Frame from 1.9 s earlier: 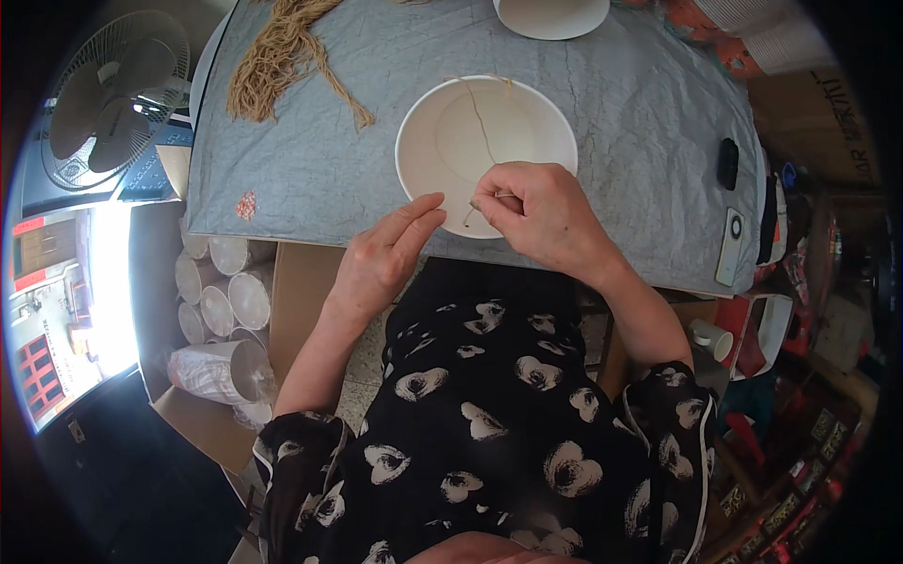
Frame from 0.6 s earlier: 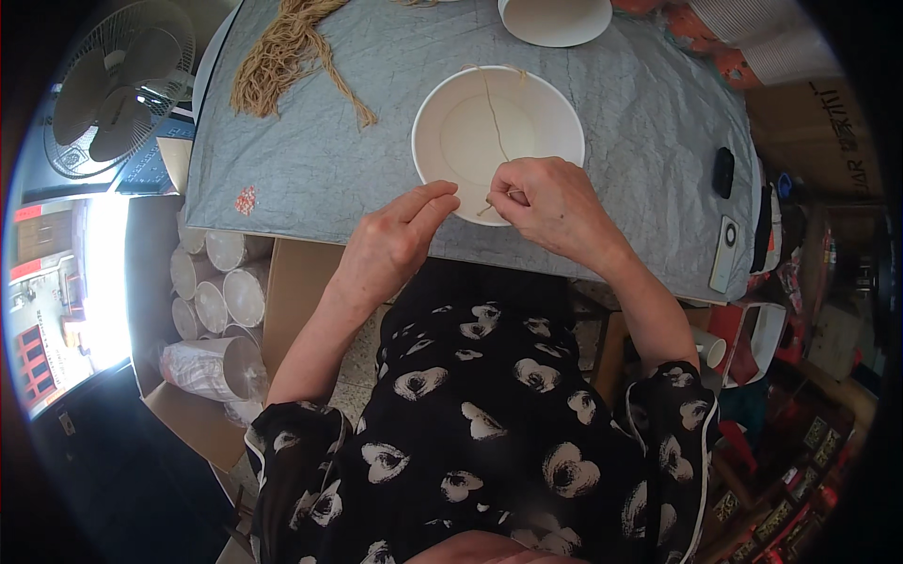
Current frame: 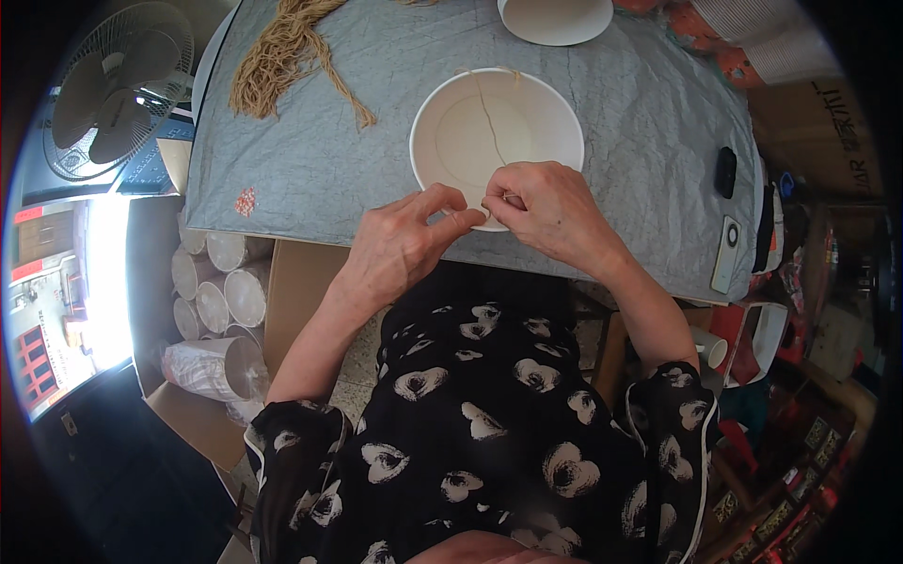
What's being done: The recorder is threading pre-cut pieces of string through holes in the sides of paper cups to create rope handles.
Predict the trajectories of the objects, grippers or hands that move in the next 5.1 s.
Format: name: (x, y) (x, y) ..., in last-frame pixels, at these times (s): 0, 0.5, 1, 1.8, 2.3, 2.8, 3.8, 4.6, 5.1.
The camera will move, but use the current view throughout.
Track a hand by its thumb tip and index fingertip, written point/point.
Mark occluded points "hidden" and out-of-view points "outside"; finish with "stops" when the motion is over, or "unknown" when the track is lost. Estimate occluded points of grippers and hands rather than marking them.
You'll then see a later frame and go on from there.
orange paper cup: (495, 140) (495, 136) (506, 116) (495, 116) (497, 118) (497, 118) (494, 157) (482, 137) (487, 131)
piece of jute string: (492, 131) (489, 130) (502, 103) (538, 97) (528, 109) (530, 117) (502, 144) (490, 142) (474, 131)
left hand: (458, 230)/(477, 216) (461, 222)/(475, 213) (487, 168)/(491, 159) (479, 190)/(477, 170) (497, 176)/(491, 168) (464, 195)/(464, 182) (464, 245)/(474, 236) (463, 220)/(480, 209) (479, 208)/(485, 198)
right hand: (495, 200)/(502, 199) (496, 193)/(501, 199) (515, 140)/(510, 144) (546, 119)/(538, 113) (520, 153)/(517, 144) (520, 161)/(522, 161) (507, 218)/(515, 216) (515, 191)/(506, 180) (499, 217)/(486, 212)

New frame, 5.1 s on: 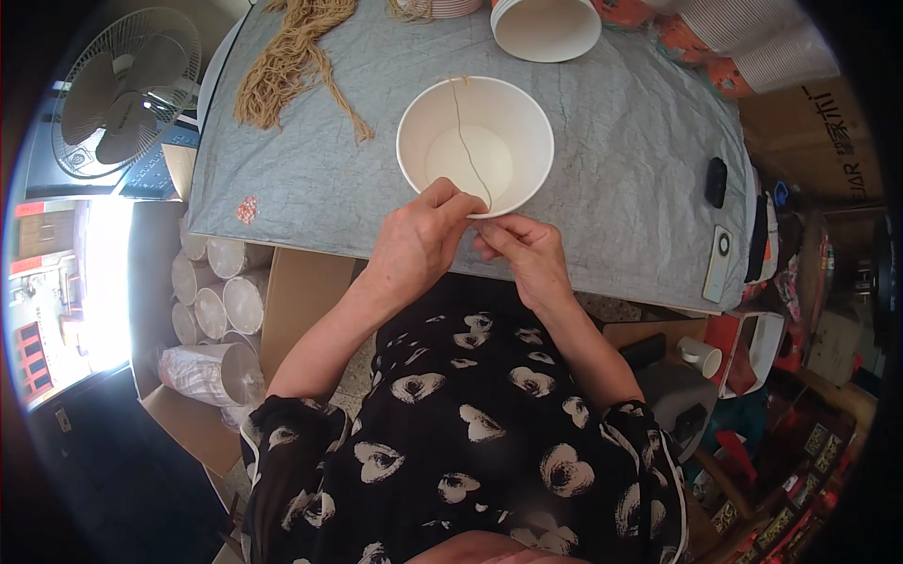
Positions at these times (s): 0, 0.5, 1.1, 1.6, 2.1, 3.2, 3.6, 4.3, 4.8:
orange paper cup: (474, 145) (473, 137) (450, 122) (502, 143) stops
piece of jute string: (464, 147) (454, 154) (471, 142) (499, 154) (516, 144) (515, 139) (503, 139) stops
left hand: (468, 219)/(474, 210) (479, 202)/(482, 203) (468, 163)/(490, 172) (473, 166)/(493, 183) (490, 152)/(501, 160) (498, 152)/(500, 143) (494, 150)/(494, 136) (482, 142)/(485, 131) (488, 148)/(490, 142)
right hand: (488, 228)/(476, 224) (516, 201)/(516, 194) (491, 200)/(494, 189) (514, 144)/(517, 153) (533, 135)/(535, 146) (510, 111)/(509, 123) (503, 125)/(506, 138) (510, 160)/(512, 146) (507, 163)/(513, 152)

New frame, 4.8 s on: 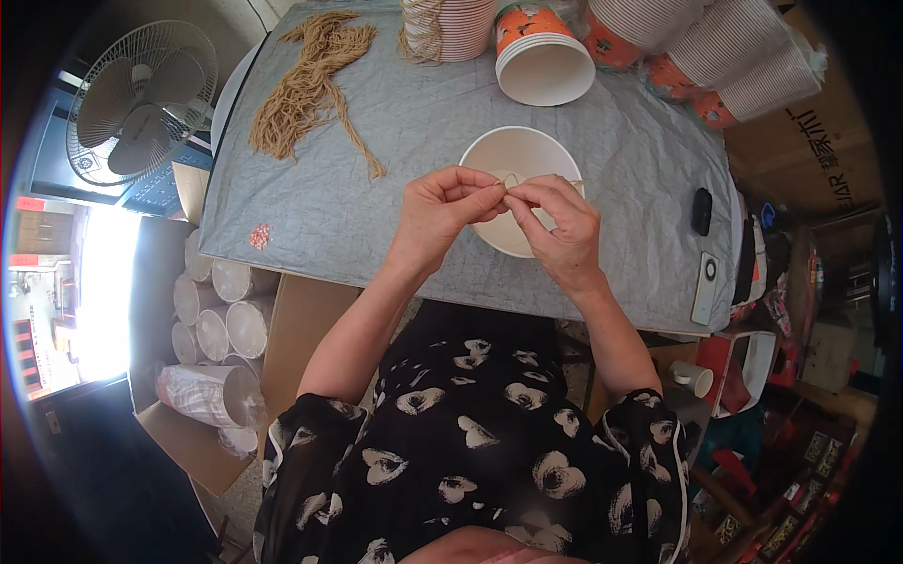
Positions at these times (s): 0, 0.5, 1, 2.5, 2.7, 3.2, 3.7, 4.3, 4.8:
orange paper cup: (521, 183) (521, 183) (521, 183) (521, 183) (521, 183) (521, 183) (521, 183) (579, 199) (589, 90)
piece of jute string: (509, 182) (512, 184) (522, 196) (517, 206) (520, 205) (535, 201) (537, 194) (551, 178) (490, 125)
left hand: (495, 189)/(496, 183) (499, 193)/(500, 184) (511, 206)/(513, 198) (513, 211)/(506, 206) (512, 211)/(508, 203) (511, 207)/(514, 185) (513, 208)/(511, 210) (525, 238)/(531, 230) (497, 140)/(516, 129)
right hand: (511, 202)/(517, 192) (514, 201)/(519, 194) (527, 194)/(523, 196) (527, 202)/(525, 203) (528, 201)/(526, 203) (543, 191)/(543, 195) (560, 186)/(559, 187) (592, 88)/(582, 83) (659, 168)/(658, 93)

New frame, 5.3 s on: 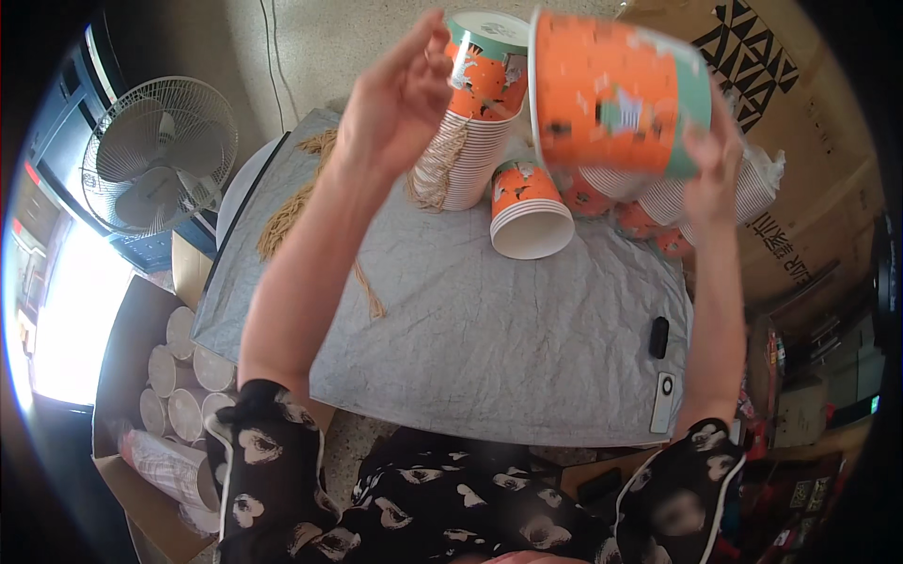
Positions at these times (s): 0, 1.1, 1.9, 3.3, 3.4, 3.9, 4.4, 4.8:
orange paper cup: (617, 99) (490, 71) (485, 77) (479, 93) (479, 93) (479, 93) hidden hidden
orange paper cup: hidden hidden hidden (532, 232) (533, 232) (535, 237) (548, 301) (530, 341)
left hand: (416, 32)/(437, 18) (456, 75)/(417, 47) (428, 73)/(408, 65) (505, 227)/(497, 220) (502, 226)/(496, 220) (503, 236)/(498, 232) (496, 298)/(488, 279) (485, 338)/(493, 339)
right hand: (691, 126)/(686, 62) (480, 17)/outside (473, 38)/(473, 5) (569, 233)/(576, 225) (567, 232)/(575, 227) (569, 236)/(576, 232) (594, 335)/(599, 272) (559, 329)/(569, 295)

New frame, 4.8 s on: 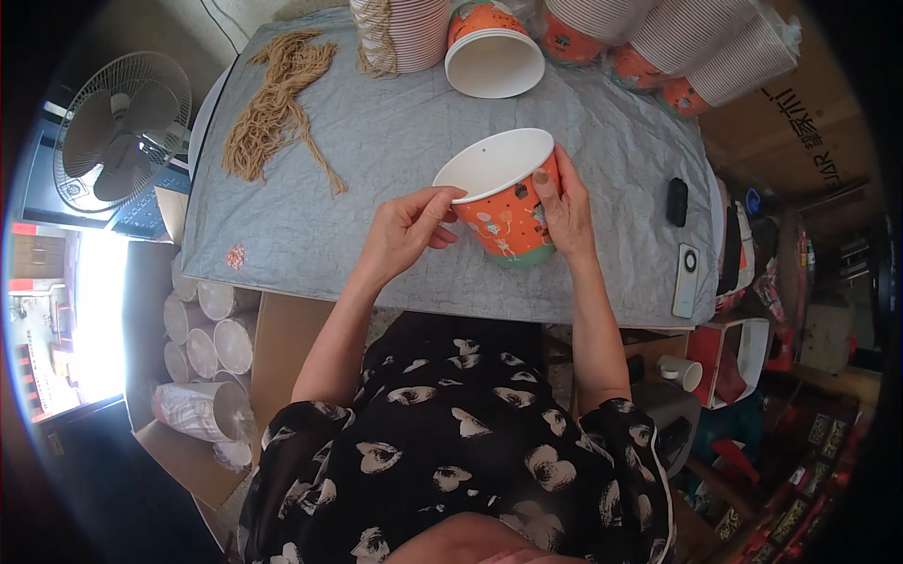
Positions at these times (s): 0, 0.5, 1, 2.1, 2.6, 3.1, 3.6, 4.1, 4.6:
orange paper cup: (505, 195) (478, 190) (474, 192) (469, 192) (481, 191) (482, 202) (482, 129) stops
left hand: (446, 194)/(461, 197) (430, 179)/(445, 177) (423, 178)/(440, 179) (437, 183)/(439, 182) (292, 218)/(304, 213) (317, 241)/(316, 234) (365, 234)/(359, 230) (229, 250)/(226, 247) (236, 239)/(230, 242)
right hand: (534, 174)/(552, 141) (474, 187)/(522, 146) (470, 191)/(516, 148) unknown

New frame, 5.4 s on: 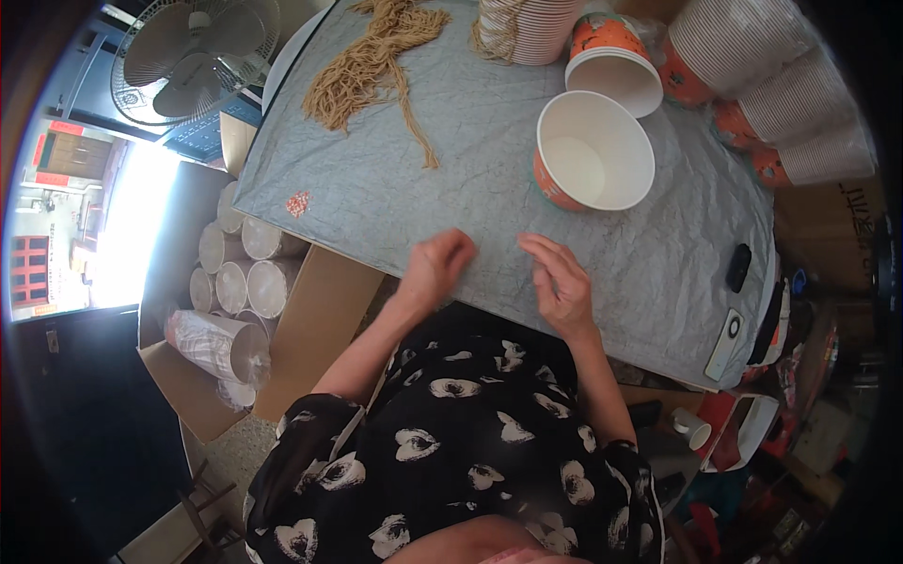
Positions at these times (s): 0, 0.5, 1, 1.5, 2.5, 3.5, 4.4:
orange paper cup: (591, 152) (591, 152) (591, 152) (591, 152) (593, 196) (576, 165) (577, 161)
piece of jute string: (454, 234) (527, 266) (526, 221) (554, 265) (585, 251) (598, 228) (588, 238)
left hand: (468, 250)/(465, 248) (520, 253)/(521, 246) (550, 258)/(542, 280) (547, 256)/(541, 273) (545, 257)/(564, 248) (561, 228)/(579, 221) (541, 213)/(555, 207)
right hand: (541, 260)/(534, 241) (538, 268)/(539, 267) (558, 275)/(563, 272) (577, 269)/(574, 269) (596, 247)/(596, 252) (602, 244)/(600, 238) (609, 266)/(608, 265)

